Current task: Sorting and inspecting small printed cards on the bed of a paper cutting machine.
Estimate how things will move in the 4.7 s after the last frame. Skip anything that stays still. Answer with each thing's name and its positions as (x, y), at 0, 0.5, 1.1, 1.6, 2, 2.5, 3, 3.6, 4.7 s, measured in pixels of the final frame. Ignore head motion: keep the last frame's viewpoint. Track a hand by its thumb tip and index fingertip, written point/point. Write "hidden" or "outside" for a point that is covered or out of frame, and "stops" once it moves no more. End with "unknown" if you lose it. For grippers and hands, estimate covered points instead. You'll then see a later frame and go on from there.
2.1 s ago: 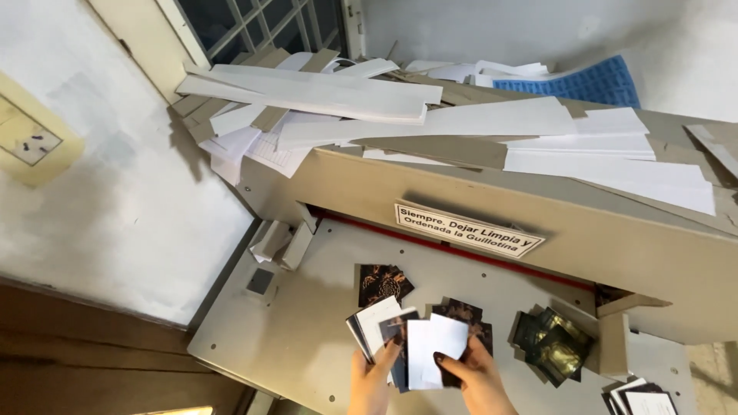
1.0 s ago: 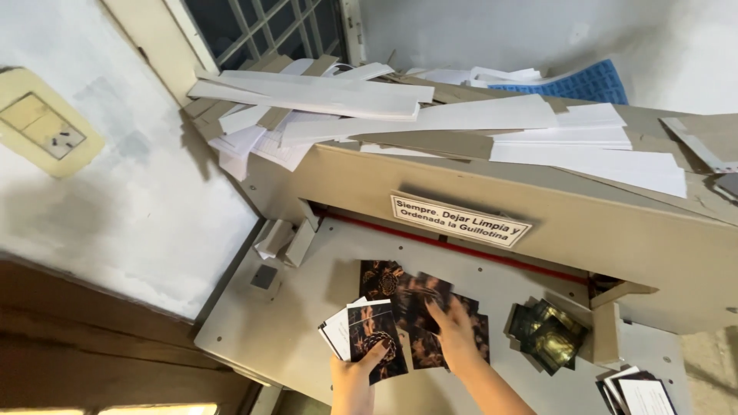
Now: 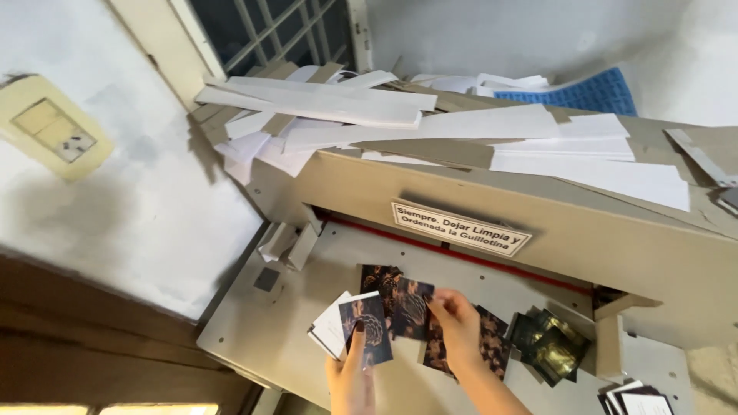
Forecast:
stack of mixed printed cards: (355, 330) (348, 334) (367, 333) (379, 342) (319, 357) (433, 394) (430, 392) (374, 350) (381, 335)
dark card with orange spiral: (367, 330) (381, 343) (414, 346) (435, 348) (398, 305) (387, 302) (387, 302) hidden hidden
dark card with orange spiral: hidden hidden hidden hidden hidden (397, 332) (432, 318) (398, 292) hidden
left hand: (359, 328)/(355, 316) (374, 334)/(357, 318) (391, 341)/(378, 318) (403, 345)/(390, 334) (327, 365)/(327, 348) (437, 388)/(435, 369) (433, 384)/(423, 361) (363, 350)/(361, 338) (389, 333)/(369, 324)
right hand: (432, 301)/(430, 297) (403, 334)/(403, 331) (433, 330)/(434, 307) (452, 327)/(439, 310) (418, 306)/(426, 288) (410, 346)/(382, 352) (445, 329)/(426, 332) (413, 289)/(411, 283) (439, 343)/(436, 325)

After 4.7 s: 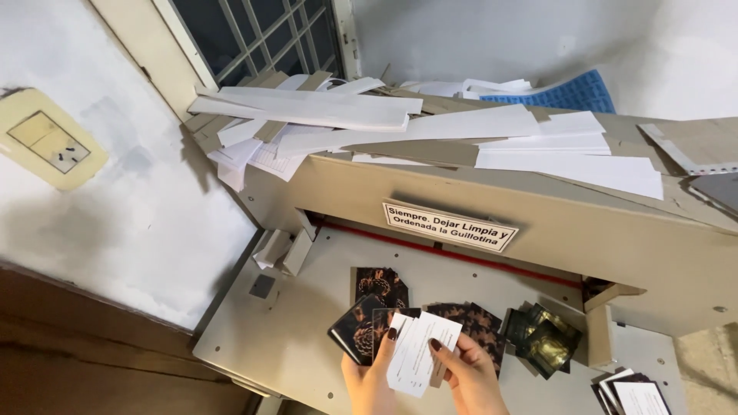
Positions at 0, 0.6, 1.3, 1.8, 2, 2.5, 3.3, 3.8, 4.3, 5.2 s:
stack of mixed printed cards: (381, 339) (407, 346) (392, 342) (384, 337) (388, 334) (390, 337) (387, 336) (392, 334) (419, 357) outside
bunch of dark spiral cards: hidden hidden (442, 335) (457, 333) (458, 337) (449, 356) (461, 354) (460, 357) (479, 374) (478, 410)
left hand: (388, 335)/(368, 328) (388, 337)/(414, 322) (421, 346)/(402, 326) (421, 346)/(389, 314) (415, 354)/(401, 326) (414, 335)/(407, 330) (415, 340)/(397, 326) (416, 334)/(409, 326) (429, 353)/(444, 334) outside
right hand: (438, 345)/(434, 327) (469, 381)/(455, 395) (450, 344)/(458, 320) (475, 340)/(475, 316) (463, 345)/(472, 317) (445, 361)/(447, 347) (465, 356)/(469, 335) (462, 365)/(497, 379) (478, 375)/(479, 355) (483, 403)/(505, 413)

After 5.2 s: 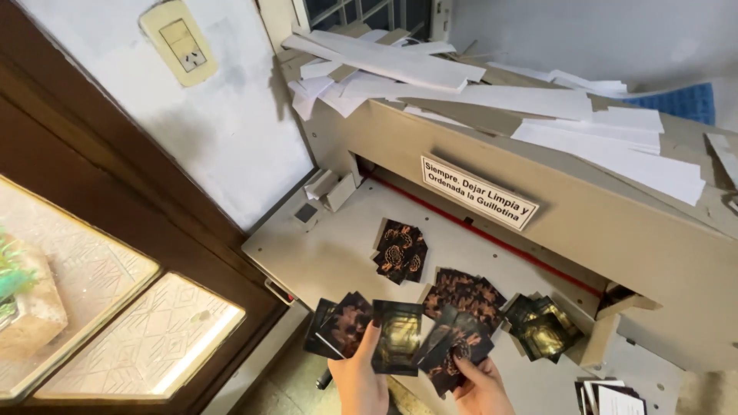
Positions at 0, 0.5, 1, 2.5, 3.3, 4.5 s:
stack of mixed printed cards: (352, 331) (328, 288) (303, 270) (465, 296) (463, 300) (461, 305)
bunch of dark spiral cards: (454, 349) (418, 256) (406, 248) (415, 245) stops
green forest card: (398, 338) (364, 299) (337, 276) (570, 333) (556, 319) hidden
left hand: (375, 319)/(345, 325) (348, 282)/(338, 293) (321, 280)/(320, 257) (484, 291)/(459, 291) (480, 303)/(466, 300) (485, 316)/(463, 287)
right hand: (463, 353)/(480, 366) (422, 265)/(441, 260) (421, 261)/(441, 271) (586, 348)/(615, 339) (515, 342)/(521, 329) (511, 334)/(519, 322)

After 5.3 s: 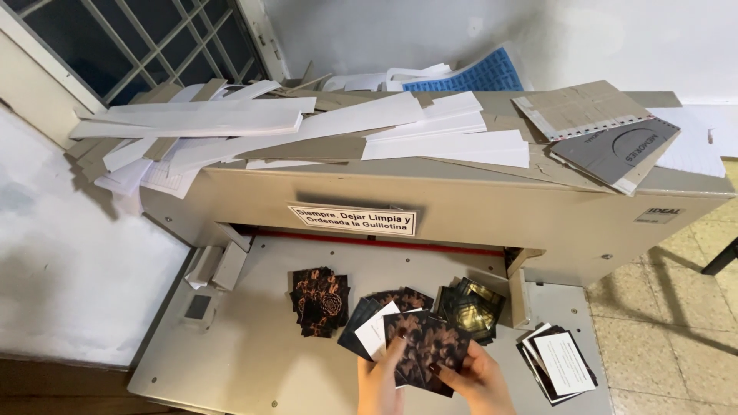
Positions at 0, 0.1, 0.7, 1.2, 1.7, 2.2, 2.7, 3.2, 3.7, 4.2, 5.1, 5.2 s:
stack of mixed printed cards: (381, 334) (378, 334) (371, 331) (347, 330) (390, 345) (393, 341) (392, 341) (383, 332) (385, 340) (368, 343) (393, 339) (402, 338)
bunch of brown butterfly cards: (438, 353) (436, 352) (431, 350) (435, 328) (395, 304) (395, 304) hidden hidden hidden hidden hidden hidden
bunch of green forest cards: hidden hidden hidden hidden hidden hidden hidden hidden hidden (402, 339) (408, 350) (416, 345)
left hand: (403, 333)/(381, 323) (388, 331)/(381, 328) (398, 337)/(382, 331) (359, 334)/(338, 326) (390, 343)/(378, 325) (381, 331)/(370, 343) (389, 348)/(380, 328) (385, 336)/(365, 323) (401, 349)/(378, 325) (376, 353)/(362, 333) (403, 333)/(389, 324) (417, 335)/(391, 317)
right hand: (435, 365)/(440, 339) (436, 364)/(442, 339) (437, 363)/(441, 340) (441, 341)/(452, 323) (408, 354)/(405, 338) (422, 349)/(423, 329) (454, 368)/(434, 370) (451, 339)/(460, 305) (431, 331)/(441, 307) (469, 291)/(468, 290) (468, 323)/(486, 299) (453, 333)/(458, 314)

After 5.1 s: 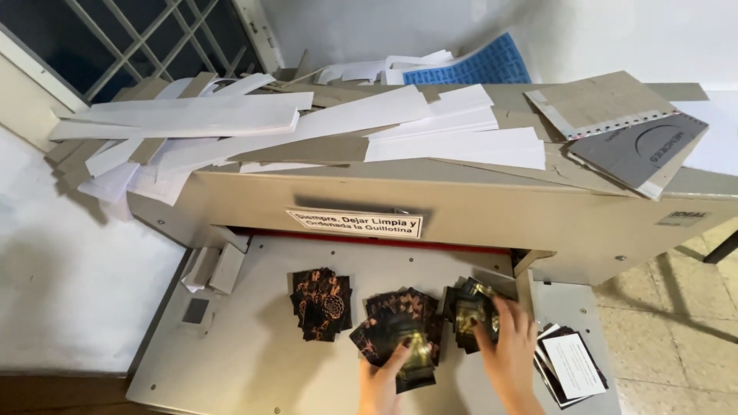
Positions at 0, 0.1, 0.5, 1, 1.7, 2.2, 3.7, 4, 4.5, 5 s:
stack of mixed printed cards: (397, 346) (407, 344) (408, 320) (401, 324) (411, 338) (400, 339) (337, 328) (347, 334) (317, 304) (316, 292)
second stack of mixed printed cards: (570, 365) (570, 365) (570, 365) (570, 365) (570, 365) (570, 365) (570, 365) (570, 365) (570, 365) (551, 343)
bunch of green forest cards: (413, 355) (420, 350) (462, 336) (480, 314) stops
left hand: (407, 340)/(393, 329) (421, 341)/(394, 321) (427, 327)/(419, 328) (418, 328)/(396, 327) (391, 321)/(385, 327) (398, 337)/(390, 334) (343, 325)/(345, 344) (349, 330)/(348, 336) (319, 302)/(299, 284) (341, 326)/(341, 312)
right hand: (474, 325)/(491, 300) (459, 336)/(463, 316) (477, 334)/(473, 322) (480, 338)/(510, 315) (439, 343)/(450, 341) (425, 349)/(468, 370) (416, 339)/(417, 320) (389, 341)/(390, 328) (437, 345)/(435, 332) (542, 359)/(576, 341)

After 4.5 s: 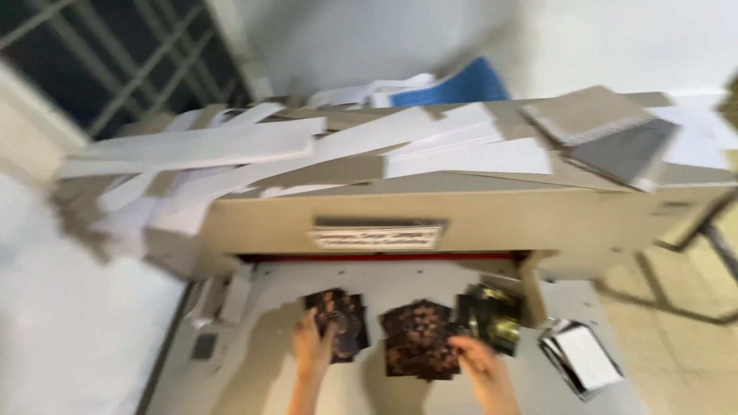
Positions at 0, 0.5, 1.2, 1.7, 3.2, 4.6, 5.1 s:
second stack of mixed printed cards: (582, 357) (565, 340) (538, 381) (487, 367) (464, 357) (455, 359) (441, 349)
left hand: (334, 323)/(310, 307) (358, 346)/(356, 332) (547, 384)/(537, 362) (486, 368)/(470, 363) (484, 356)/(465, 334) (476, 361)/(455, 344) (451, 352)/(434, 345)
right hand: (460, 353)/(455, 341) (559, 357)/(588, 335) (563, 387)/(534, 364) (509, 365)/(512, 333) (494, 371)/(492, 352) (516, 356)/(508, 348) (520, 331)/(514, 335)

